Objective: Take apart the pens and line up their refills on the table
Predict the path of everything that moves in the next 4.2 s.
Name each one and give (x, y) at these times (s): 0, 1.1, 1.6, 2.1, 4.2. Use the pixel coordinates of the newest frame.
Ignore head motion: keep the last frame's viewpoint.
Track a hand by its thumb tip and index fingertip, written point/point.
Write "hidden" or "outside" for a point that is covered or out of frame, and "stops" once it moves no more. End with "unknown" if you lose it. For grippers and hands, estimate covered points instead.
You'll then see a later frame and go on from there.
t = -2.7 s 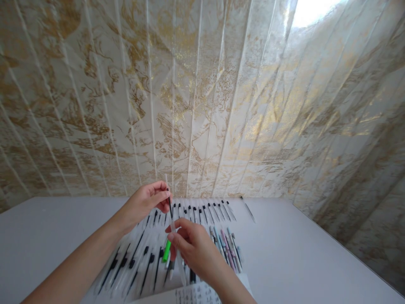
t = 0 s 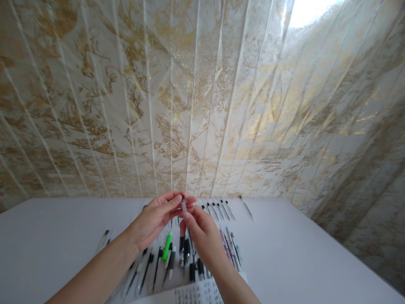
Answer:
clear pen barrel: (187, 223) (188, 223) (185, 228) (184, 232) (219, 213)
small black pen end cap: (183, 198) (184, 197) hidden hidden (250, 222)
left hand: (183, 196)/(188, 198) (182, 194)/(190, 196) (184, 195)/(189, 201) (182, 196)/(183, 205) (131, 213)/(130, 209)
right hand: (185, 211)/(182, 221) (186, 211)/(181, 223) (184, 212)/(180, 223) (180, 214)/(179, 224) (200, 207)/(191, 208)

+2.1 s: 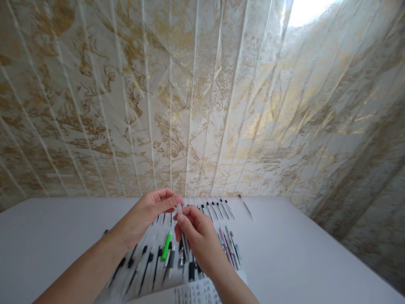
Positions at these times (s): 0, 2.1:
clear pen barrel: (183, 231) (218, 212)
left hand: (181, 196)/(182, 204) (130, 213)/(129, 208)
right hand: (179, 213)/(178, 223) (199, 206)/(190, 208)

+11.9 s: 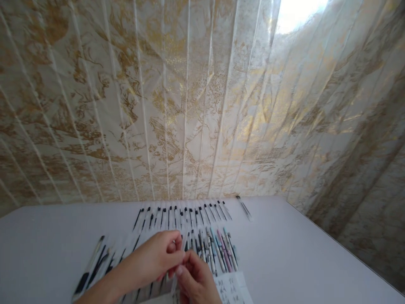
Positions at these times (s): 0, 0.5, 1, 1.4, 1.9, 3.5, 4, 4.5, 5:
clear pen barrel: (179, 274) (178, 270) (177, 273) (169, 276) (172, 276) (176, 271) (177, 271) (175, 271) (176, 268)
black ink refill: (137, 220) (148, 216) (159, 213) (167, 211) (176, 219) hidden hidden hidden hidden
small black pen end cap: (143, 210) (143, 210) (143, 210) (143, 210) (143, 210) hidden (130, 209) (160, 215) (168, 230)
right hand: (180, 263)/(177, 267) (175, 274)/(179, 279) (174, 276)/(179, 282) (164, 298)/(172, 303) (165, 291)/(174, 299) (169, 286)/(175, 296) (172, 281)/(175, 291) (172, 278)/(177, 290) (171, 277)/(180, 283)

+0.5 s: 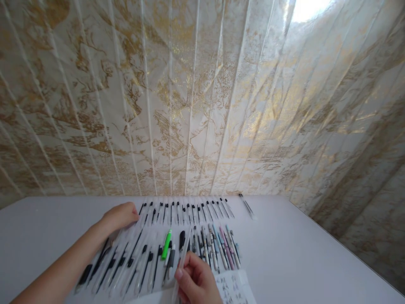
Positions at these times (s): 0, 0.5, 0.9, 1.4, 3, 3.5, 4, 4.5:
clear pen barrel: (181, 266) (180, 269) (172, 272) (174, 272) (179, 268) (180, 267) (178, 267) (179, 264)
black ink refill: (151, 212) (162, 209) (171, 207) (179, 215) hidden hidden hidden hidden
small black pen end cap: (145, 204) (145, 204) (145, 204) (145, 204) hidden (132, 203) (163, 210) (172, 227)
right hand: (179, 270)/(182, 275) (178, 272)/(181, 278) (167, 294)/(174, 298) (168, 287)/(177, 295) (172, 282)/(177, 292) (175, 277)/(178, 287) (175, 275)/(180, 286) (174, 273)/(183, 279)

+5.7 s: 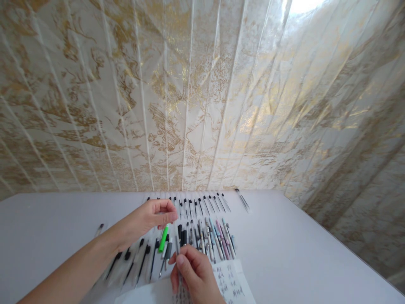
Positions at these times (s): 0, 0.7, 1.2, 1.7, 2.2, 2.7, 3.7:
left hand: (179, 215)/(175, 220) (182, 215)/(182, 221) (183, 212)/(183, 221) (183, 211)/(184, 219) (183, 211)/(186, 220) (182, 212)/(186, 221) (183, 212)/(182, 222)

